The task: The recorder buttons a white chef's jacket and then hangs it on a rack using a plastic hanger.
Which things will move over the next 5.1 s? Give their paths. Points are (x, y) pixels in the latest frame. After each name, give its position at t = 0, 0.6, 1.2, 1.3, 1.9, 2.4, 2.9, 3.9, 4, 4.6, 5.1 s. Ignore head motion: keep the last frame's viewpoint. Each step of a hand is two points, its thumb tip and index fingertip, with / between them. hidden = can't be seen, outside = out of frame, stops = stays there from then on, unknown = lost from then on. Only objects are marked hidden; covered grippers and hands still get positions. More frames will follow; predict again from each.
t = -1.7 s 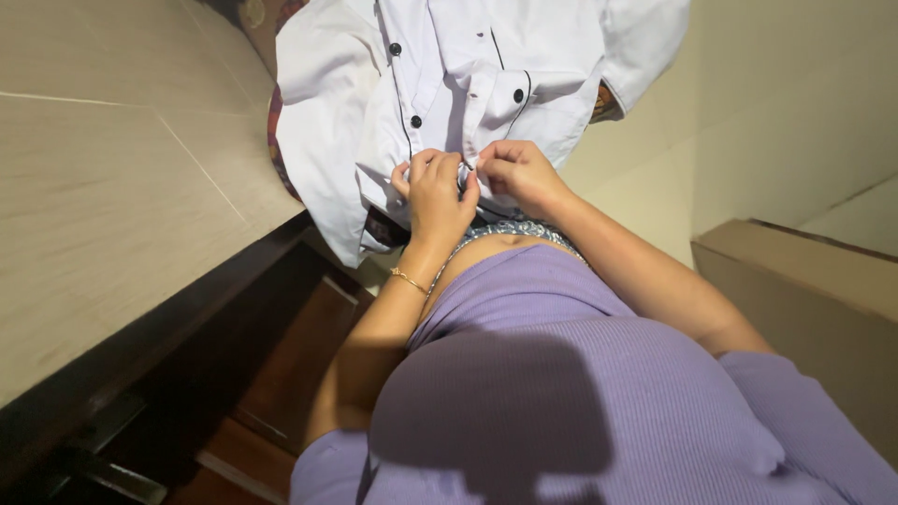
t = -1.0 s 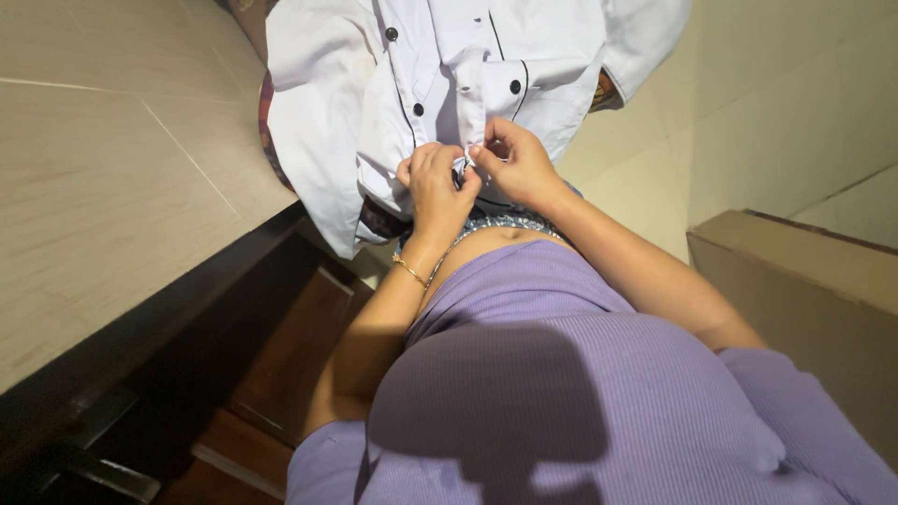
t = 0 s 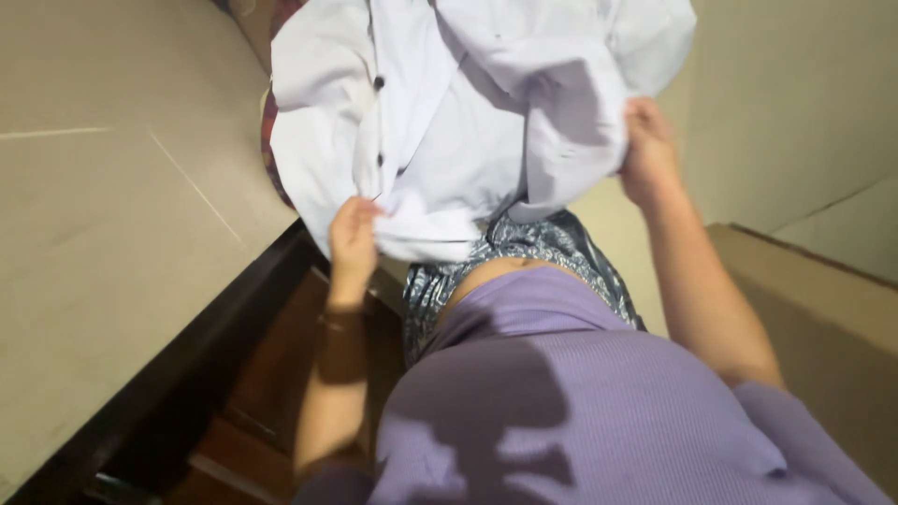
white chef's jacket: (463, 119) (472, 117) (464, 77) (466, 84) (510, 107) (701, 103) outside outside outside hidden hidden
green plastic hanger: hidden (483, 88) (469, 107) (468, 102) (811, 90) (873, 158) outside outside outside outside hidden
left hand: (369, 207)/(376, 213) (366, 261)/(369, 272) (400, 133)/(379, 112) (380, 129)/(372, 119) (455, 172)/(441, 148) (717, 176)/(674, 166) outside unknown
right hand: (620, 113)/(615, 111) (697, 144)/(709, 137) (509, 101)/(466, 74) (498, 96)/(467, 65) (792, 116)/(791, 95) outside outside outside outside outside unknown

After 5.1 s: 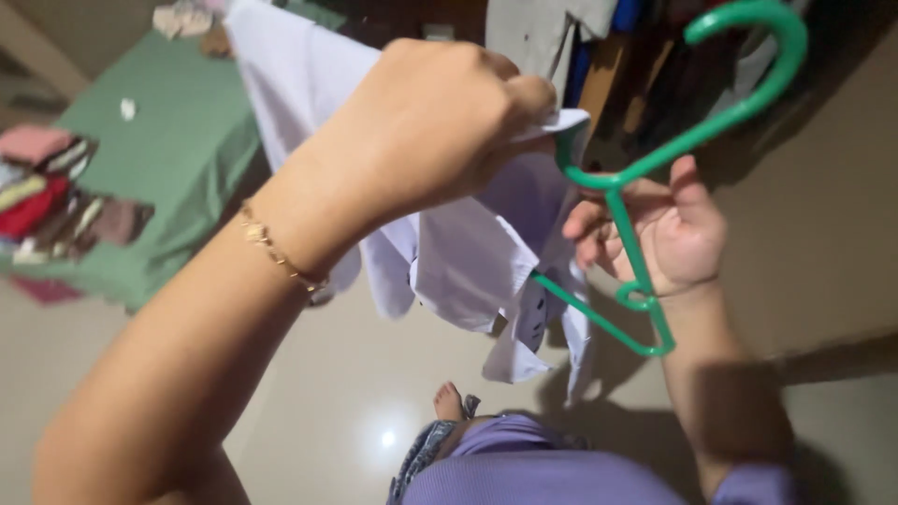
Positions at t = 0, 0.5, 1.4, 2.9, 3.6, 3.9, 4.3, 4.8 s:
white chef's jacket: (449, 238) (349, 132) (378, 116) (402, 126) (393, 124) (449, 174) (483, 57) outside
green plastic hanger: (586, 189) (506, 136) (395, 62) (445, 65) (388, 65) (439, 133) (525, 57) outside
right hand: (678, 180)/(597, 191) (455, 185)/(468, 149) (562, 13)/(570, 17) (471, 29)/(461, 4) (542, 143)/(576, 52) (612, 160)/(610, 150) (635, 76)/(632, 69) outside

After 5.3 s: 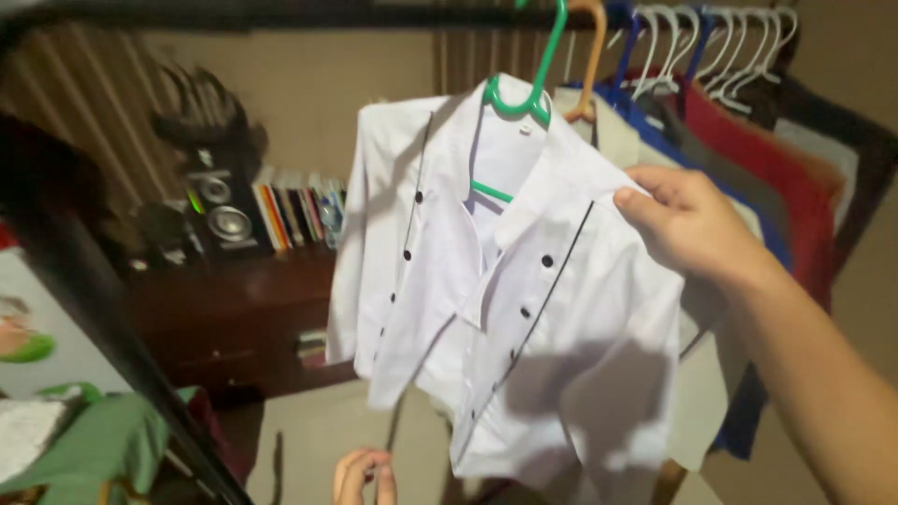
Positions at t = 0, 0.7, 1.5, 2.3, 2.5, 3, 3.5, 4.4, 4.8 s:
white chef's jacket: (512, 288) (534, 278) (549, 284) (531, 282) (534, 285) (544, 289) (546, 287) (522, 288) (531, 287)
green plastic hanger: (516, 119) (525, 222) stops
left hand: (383, 466)/(383, 460) (456, 289)/(433, 261) (536, 287)/(528, 258) (451, 220)/(434, 215) (478, 239)/(480, 228) (454, 213)/(450, 200) (450, 228)/(446, 230) (438, 254)/(434, 261) (438, 257)/(437, 261)
right hand: (624, 198)/(608, 197) (565, 327)/(584, 285) (592, 371)/(597, 362) (439, 325)/(449, 327) (438, 321)/(452, 333) (467, 255)/(472, 253) (472, 251)/(474, 245) (453, 266)/(455, 260) (457, 266)/(458, 260)

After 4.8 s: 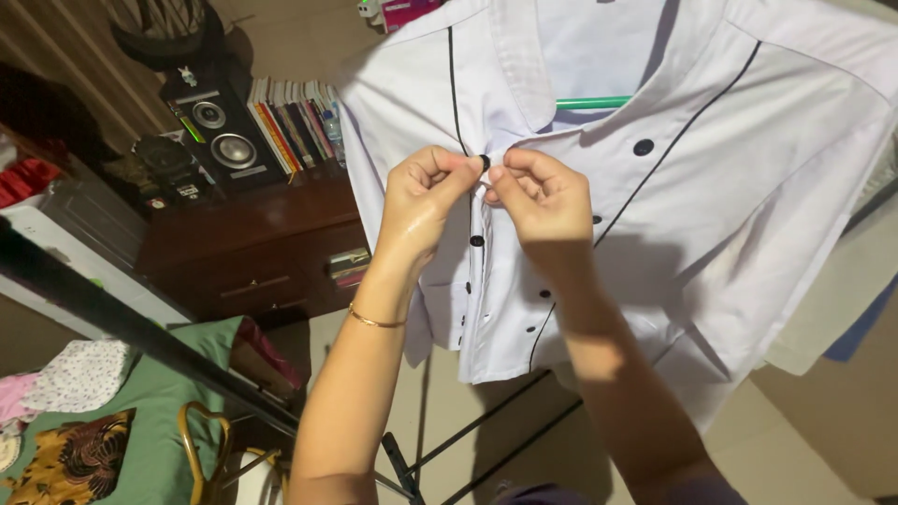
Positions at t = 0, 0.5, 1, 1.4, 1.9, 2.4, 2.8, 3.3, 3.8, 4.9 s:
left hand: (473, 163)/(471, 168) (480, 160)/(474, 170) (492, 166)/(491, 169) (501, 169)/(490, 158) (495, 155)/(495, 161) (492, 162)/(486, 158) (489, 157)/(489, 169) (502, 164)/(501, 172) (492, 172)/(489, 171) (512, 245)/(506, 228)
right hand: (497, 172)/(496, 165) (517, 167)/(502, 163) (506, 171)/(505, 171) (504, 178)/(512, 165) (507, 180)/(512, 167) (508, 175)/(513, 162) (506, 175)/(507, 161) (517, 174)/(515, 165) (530, 167)/(517, 166) (525, 230)/(519, 232)

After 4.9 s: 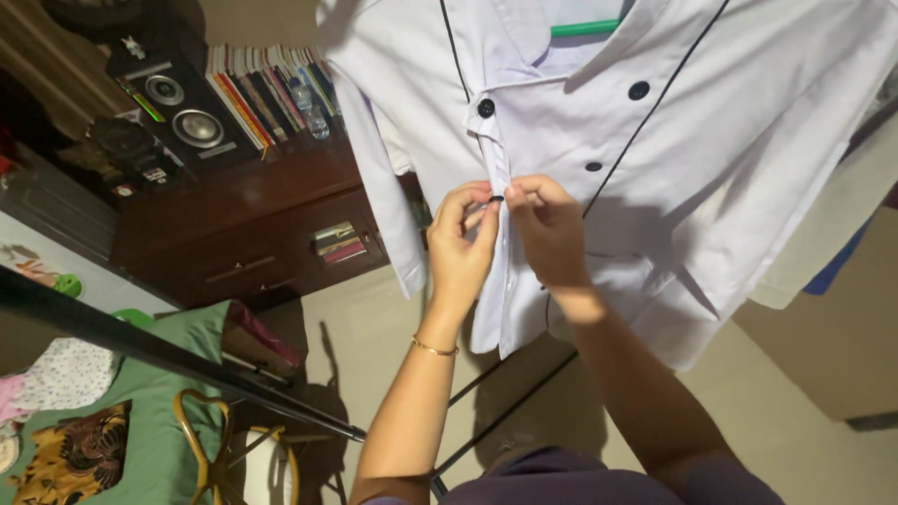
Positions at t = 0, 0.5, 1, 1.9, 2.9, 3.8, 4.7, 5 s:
white chef's jacket: (575, 147) (578, 144) (582, 136) (592, 139) (580, 152) (570, 172) (573, 197) (572, 195)
left hand: (498, 208)/(490, 191) (453, 185)/(451, 183) (504, 197)/(502, 194) (506, 204)/(507, 200) (493, 200)/(485, 196) (490, 247)/(488, 230) (501, 256)/(494, 253) (503, 257)/(496, 256)
right hand: (510, 192)/(504, 194) (525, 185)/(529, 177) (522, 194)/(528, 184) (521, 201)/(527, 190) (515, 204)/(522, 201) (508, 250)/(518, 241) (518, 261)/(521, 251) (517, 262)/(518, 250)

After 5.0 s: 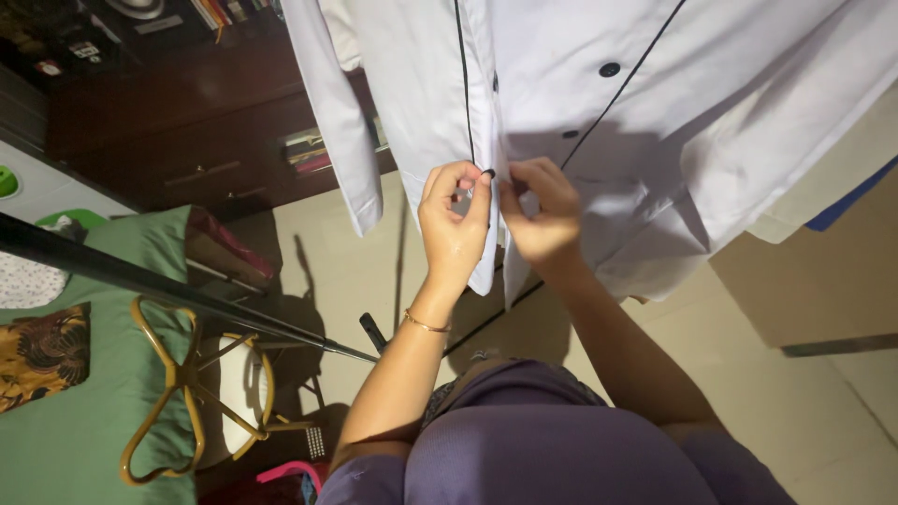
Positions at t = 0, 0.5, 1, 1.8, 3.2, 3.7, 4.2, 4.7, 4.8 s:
white chef's jacket: (578, 105) (578, 105) (577, 95) (566, 101) (558, 108) (563, 109) (569, 113) stops
left hand: (489, 176)/(481, 175) (490, 181)/(488, 179) (485, 180)/(485, 173) (473, 177)/(475, 172) (467, 180)/(470, 168) (474, 173)/(464, 166) (475, 192)/(475, 180) (485, 199)/(484, 199) (487, 201)/(486, 200)
right hand: (503, 183)/(507, 169) (504, 178)/(505, 173) (496, 180)/(502, 170) (493, 185)/(500, 178) (490, 177)/(481, 179) (456, 221)/(495, 186) (494, 200)/(500, 191) stops

